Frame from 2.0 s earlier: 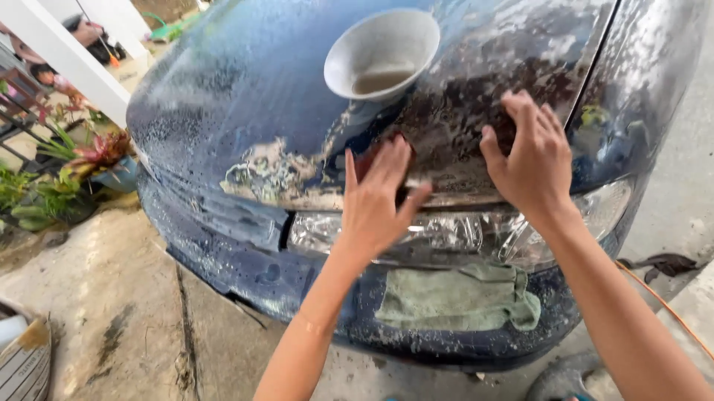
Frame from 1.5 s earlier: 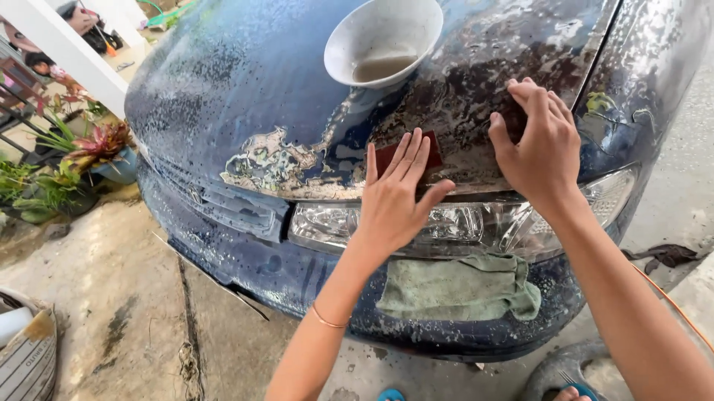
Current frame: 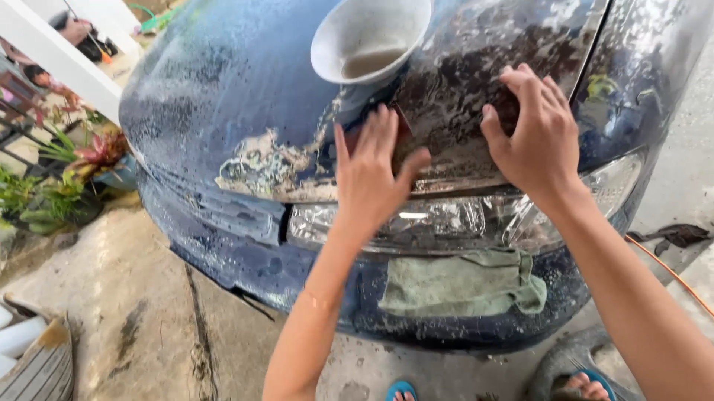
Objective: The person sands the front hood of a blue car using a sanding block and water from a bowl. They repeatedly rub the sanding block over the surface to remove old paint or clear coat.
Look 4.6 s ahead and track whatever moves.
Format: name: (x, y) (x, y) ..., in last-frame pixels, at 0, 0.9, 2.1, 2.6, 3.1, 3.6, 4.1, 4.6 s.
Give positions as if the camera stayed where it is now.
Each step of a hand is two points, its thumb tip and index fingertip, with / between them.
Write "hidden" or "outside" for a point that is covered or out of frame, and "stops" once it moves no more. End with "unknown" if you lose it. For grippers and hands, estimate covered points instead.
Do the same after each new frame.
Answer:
dark red sandpaper: (377, 134) (365, 127) (369, 145) (369, 145) (369, 145) (369, 145) (393, 150) (372, 148)
green cloth rag: (461, 284) (461, 284) (461, 270) (454, 285) (481, 295) (463, 295) stops
left hand: (429, 156)/(394, 108) (418, 151)/(385, 102) (428, 257)/(432, 258) (420, 255)/(426, 247) (443, 302)/(465, 288) (514, 331)/(511, 294) (439, 171)/(403, 126) (409, 160)/(383, 124)
right hand: (488, 107)/(501, 82) (491, 105)/(503, 83) (317, 190)/(294, 188) (317, 249)/(310, 242) (508, 63)/(509, 77) (490, 99)/(498, 75) (514, 82)/(534, 59) (498, 96)/(511, 77)

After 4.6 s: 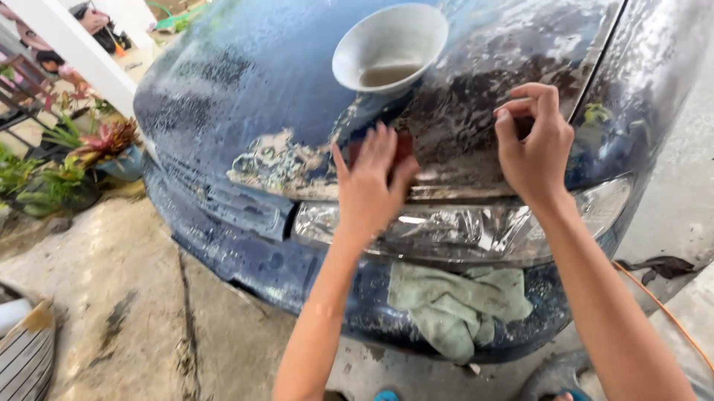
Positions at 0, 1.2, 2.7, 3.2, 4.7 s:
dark red sandpaper: (383, 150) (355, 187) (364, 193) (377, 175) (390, 190)
left hand: (417, 164)/(395, 129) (336, 152)/(328, 124) (320, 148)/(303, 122) (330, 137)/(315, 115) (295, 147)/(283, 123)
right hand: (502, 113)/(514, 97) (348, 235)/(339, 169) (359, 240)/(345, 173) (340, 225)/(346, 174) (361, 232)/(368, 162)

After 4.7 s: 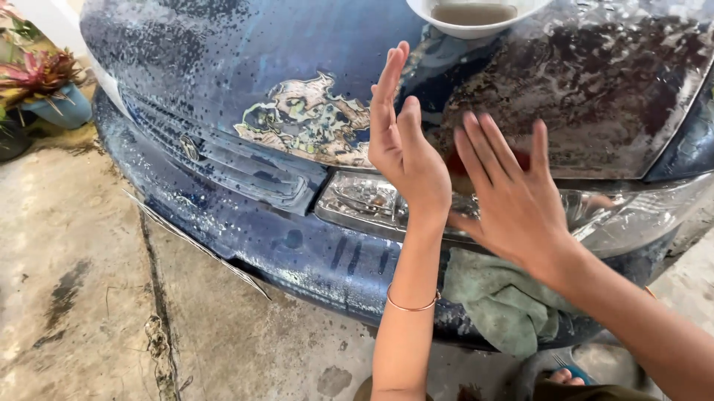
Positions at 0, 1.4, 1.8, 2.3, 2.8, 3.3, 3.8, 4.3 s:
dark red sandpaper: (489, 167) (490, 134) (490, 91) (509, 98) (512, 93) (522, 98) (521, 87) (516, 99)
left hand: (406, 99)/(401, 60) (413, 111)/(412, 62) (401, 107)/(407, 65) (407, 106)/(418, 67) (442, 99)/(456, 65) (459, 97)/(476, 72) (468, 90)/(481, 62) (500, 101)/(513, 72)
right hand: (438, 217)/(461, 130) (447, 194)/(441, 116) (422, 139)/(446, 73) (436, 141)/(466, 75) (455, 136)/(468, 70) (455, 150)/(470, 74) (453, 136)/(465, 75) (437, 136)/(452, 86)

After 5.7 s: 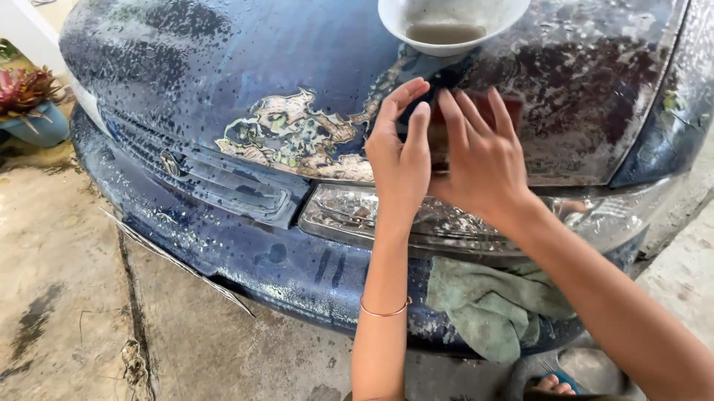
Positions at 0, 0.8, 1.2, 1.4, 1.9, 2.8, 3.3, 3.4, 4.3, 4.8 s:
dark red sandpaper: (477, 120) (482, 127) (481, 97) (483, 142) (473, 153) (456, 119) (459, 130) (460, 154) (451, 109) (445, 152)
left hand: (420, 107)/(425, 81) (416, 104)/(419, 78) (408, 104)/(411, 76) (390, 103)/(392, 76) (396, 101)/(397, 73) (406, 109)/(409, 81) (391, 112)/(394, 85) (398, 113)/(401, 86) (417, 98)/(421, 77) (425, 103)/(429, 82)
right hand: (409, 161)/(440, 94) (409, 194)/(436, 121) (390, 154)/(436, 77) (409, 216)/(442, 144) (402, 228)/(428, 162) (402, 164)/(409, 120) (381, 194)/(410, 134) (386, 232)/(408, 169) (402, 176)/(411, 113) (396, 236)/(409, 167)

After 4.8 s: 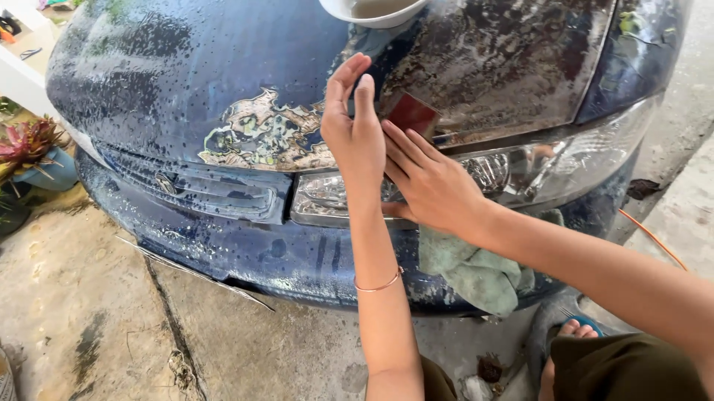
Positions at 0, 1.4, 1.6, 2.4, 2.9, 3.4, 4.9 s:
dark red sandpaper: (404, 123) (478, 90) outside (461, 47) (466, 113) (440, 122) (408, 88)
left hand: (363, 80)/(365, 58) (382, 80)/(379, 57) (402, 68)/(381, 41) (423, 49)/(378, 7) (430, 55)/(380, 12) (422, 57)/(378, 23) (350, 75)/(351, 44)
right hand: (375, 212)/(372, 143) (511, 121)/(487, 82) outside unknown

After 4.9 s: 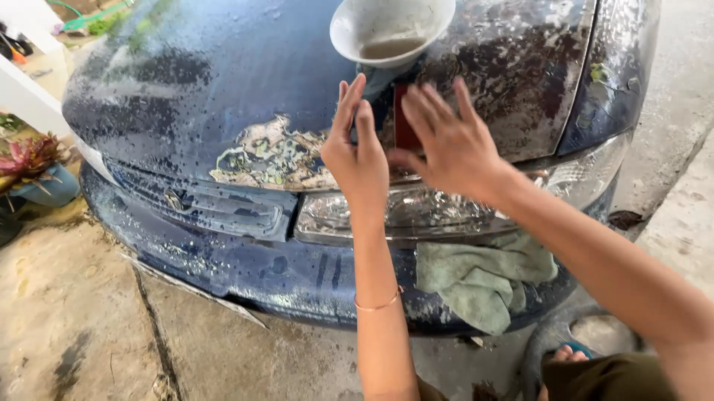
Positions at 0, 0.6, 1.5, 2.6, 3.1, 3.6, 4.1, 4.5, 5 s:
dark red sandpaper: (411, 118) (425, 104) (510, 153) (503, 81) (537, 101) (588, 130) (583, 138) (594, 120) (590, 105)
left hand: (363, 106)/(363, 80) (451, 107)/(422, 77) (534, 183)/(511, 132) (540, 107)/(501, 71) (579, 135)/(536, 80) (629, 169)/(578, 100) (630, 183)/(586, 103) (640, 158)/(594, 88) (634, 143)/(597, 69)
right hand: (387, 153)/(401, 94) (559, 61)/(535, 58) (574, 38)/(603, 78) (567, 53)/(557, 56) (641, 25)/(613, 34) (656, 25)/(623, 31) (657, 24)/(624, 33) (668, 30)/(635, 30) outside/(671, 34)

